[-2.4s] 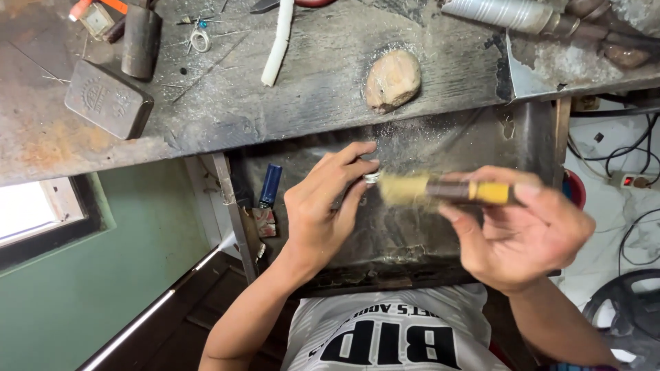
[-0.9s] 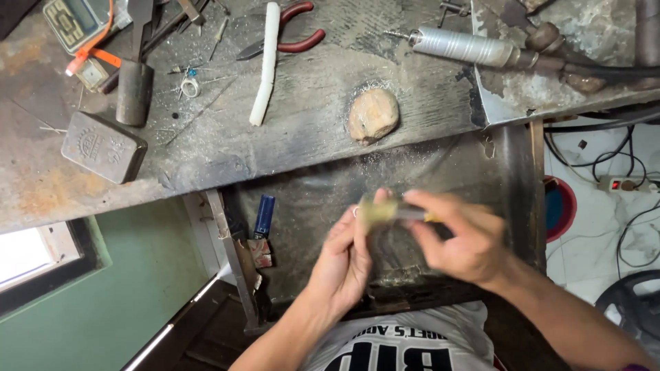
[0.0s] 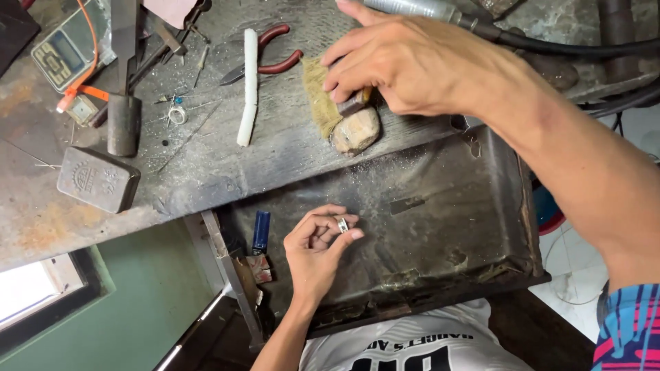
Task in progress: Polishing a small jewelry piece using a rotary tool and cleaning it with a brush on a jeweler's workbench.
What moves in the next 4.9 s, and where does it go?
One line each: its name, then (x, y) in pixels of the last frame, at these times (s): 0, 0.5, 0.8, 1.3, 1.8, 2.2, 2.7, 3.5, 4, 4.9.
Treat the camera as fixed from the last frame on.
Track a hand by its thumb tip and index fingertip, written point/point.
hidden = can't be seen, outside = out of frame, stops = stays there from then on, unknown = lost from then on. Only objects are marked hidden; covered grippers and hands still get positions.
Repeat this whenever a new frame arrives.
short brush with yellow handle: (338, 99) (342, 80) (401, 84) (416, 125) (393, 193) (421, 124) (424, 151) (328, 153) (267, 154) (298, 179)
patterned silver ring: (342, 225) (344, 225) (343, 222) (342, 217) (340, 221) (341, 221) (338, 223) (235, 154) hidden hidden
white wax stick: (251, 88) (251, 88) (251, 88) (251, 88) (251, 88) (251, 88) (251, 88) (228, 93) (202, 130) (202, 130)
left hand: (360, 232)/(342, 236) (358, 236)/(346, 228) (350, 230)/(347, 231) (349, 226)/(338, 210) (349, 227)/(341, 219) (349, 228)/(342, 220) (349, 226)/(342, 219) (243, 149)/(239, 148) (237, 176)/(244, 170) (225, 191)/(231, 192)
right hand: (377, 69)/(340, 100) (377, 60)/(353, 87) (448, 65)/(396, 83) (458, 124)/(411, 141) (444, 191)/(406, 193) (468, 118)/(408, 135) (464, 147)/(427, 146) (325, 136)/(270, 90) (352, 183)/(279, 154) (360, 169)/(307, 175)

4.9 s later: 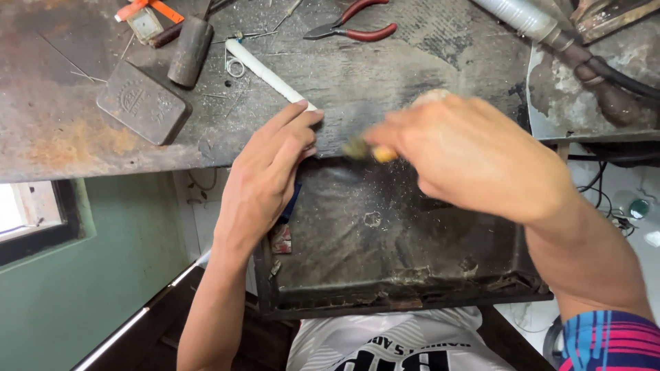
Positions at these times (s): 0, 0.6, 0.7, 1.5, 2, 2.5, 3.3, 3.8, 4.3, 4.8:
short brush with yellow handle: (369, 150) (315, 83) (332, 109) (382, 164) (412, 180) (467, 159) (445, 149) (374, 199) (319, 204) (364, 172)
patterned silver ring: hidden (321, 176) (326, 184) (335, 191) (328, 200) (347, 192) (336, 199) (301, 174) (282, 183) (292, 183)
left hand: (306, 144)/(310, 146) (324, 172)/(324, 170) (328, 180)/(330, 180) (339, 189)/(316, 173) (334, 204)/(337, 196) (354, 195)/(342, 206) (340, 204)/(342, 204) (307, 182)/(304, 177) (293, 212)/(286, 186) (322, 203)/(296, 184)
right hand: (437, 153)/(380, 148) (348, 81)/(311, 80) (369, 109)/(344, 115) (399, 158)/(380, 182) (438, 185)/(409, 173) (478, 186)/(448, 163) (454, 163)/(422, 167) (381, 220)/(387, 207) (330, 220)/(333, 209) (365, 165)/(368, 162)

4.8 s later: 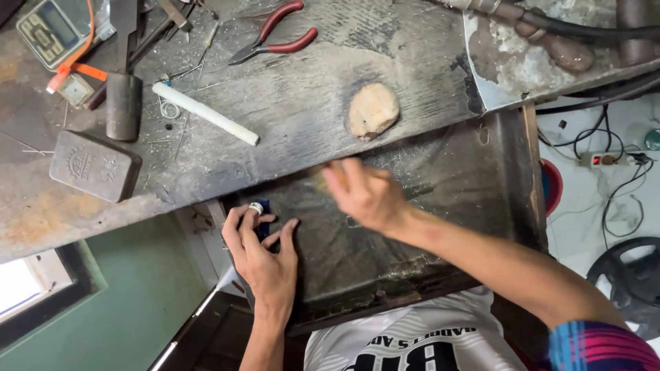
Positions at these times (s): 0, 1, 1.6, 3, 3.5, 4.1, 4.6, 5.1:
short brush with yellow handle: (326, 179) (443, 205) (420, 173) (408, 206) stops
patterned silver ring: (256, 207) (290, 217) (309, 207) (339, 115) (335, 93) (340, 72) (353, 64) (354, 63)
silver rotary tool handpiece: outside outside outside outside outside outside outside (525, 147)
left hand: (291, 219)/(259, 207) (286, 217)/(292, 208) (316, 213)/(309, 200) (348, 113)/(332, 101) (343, 87)/(324, 72) (354, 73)/(349, 66) (357, 73)/(351, 41) (356, 72)/(357, 54)
right hand: (326, 172)/(329, 168) (500, 187)/(453, 203) (453, 164)/(437, 171) (466, 191)/(474, 162) unknown

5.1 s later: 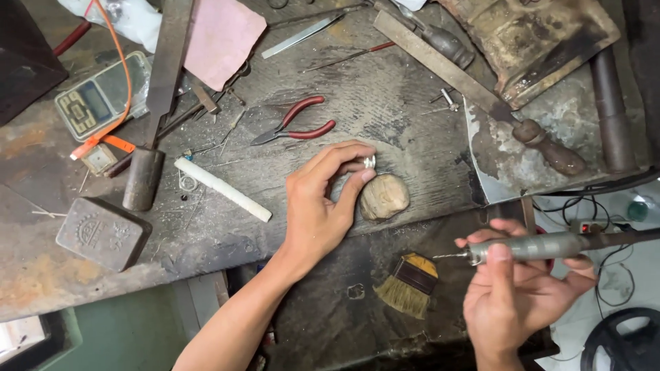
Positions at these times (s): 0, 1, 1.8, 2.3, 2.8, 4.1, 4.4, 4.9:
patterned silver ring: (369, 162) (368, 161) (365, 163) (362, 164) hidden (388, 166) (383, 163) (379, 166)
silver rotary tool handpiece: (526, 247) (481, 133) (491, 122) (494, 123) (490, 128) (497, 137) (499, 139) (495, 154)
white wax stick: (223, 189) (235, 186) (387, 132) (359, 116) stops
left hand: (371, 169)/(373, 155) (267, 199)/(267, 179) (393, 134)/(402, 100) (383, 191)/(382, 163) (344, 182)/(362, 138) (386, 167)/(390, 157) (386, 170)/(382, 158) (384, 172)/(387, 158)
right hand: (497, 245)/(560, 251) (463, 132)/(501, 114) (475, 123)/(510, 110) (478, 123)/(510, 107) (478, 128)/(510, 108) (483, 133)/(514, 112) (485, 133)/(516, 111) (477, 150)/(516, 125)

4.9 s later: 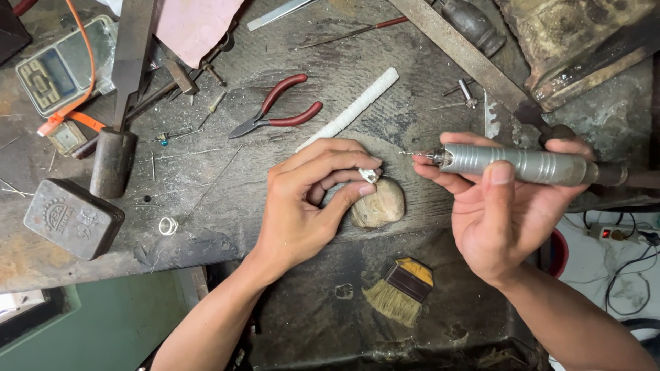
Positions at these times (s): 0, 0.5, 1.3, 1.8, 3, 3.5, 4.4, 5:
patterned silver ring: (368, 175) (369, 180) (380, 183) (371, 176) (381, 184) stops
silver rotary tool handpiece: (514, 165) (511, 167) (495, 203) (499, 223) (496, 204) (495, 213) (491, 210) (491, 208)
left hand: (373, 183)/(378, 167) (374, 182)/(377, 167) (371, 183)/(382, 179) (371, 187)/(377, 165) (376, 185)/(351, 195) stops
right hand: (489, 165)/(541, 143) (471, 174)/(538, 144) (456, 201)/(530, 179) (466, 215)/(537, 199) (466, 199)/(526, 181) (465, 207)/(529, 193) (460, 205)/(523, 191) (448, 204)/(519, 185)

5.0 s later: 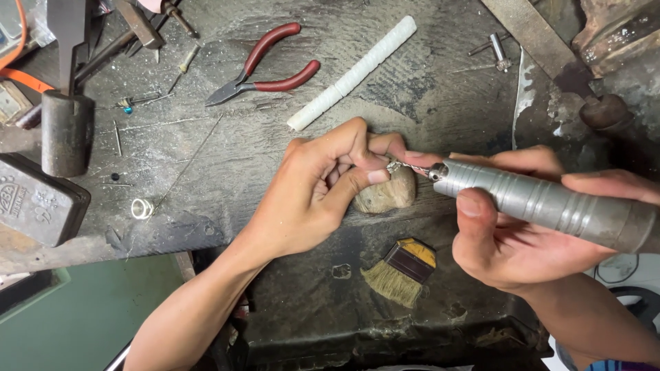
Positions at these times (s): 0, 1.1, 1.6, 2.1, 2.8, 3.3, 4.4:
right hand: (472, 191)/(567, 172) (457, 194)/(553, 179) (452, 192)/(544, 180) (475, 193)/(552, 179) (487, 196)/(559, 185) (465, 193)/(545, 172) (448, 182)/(509, 157)

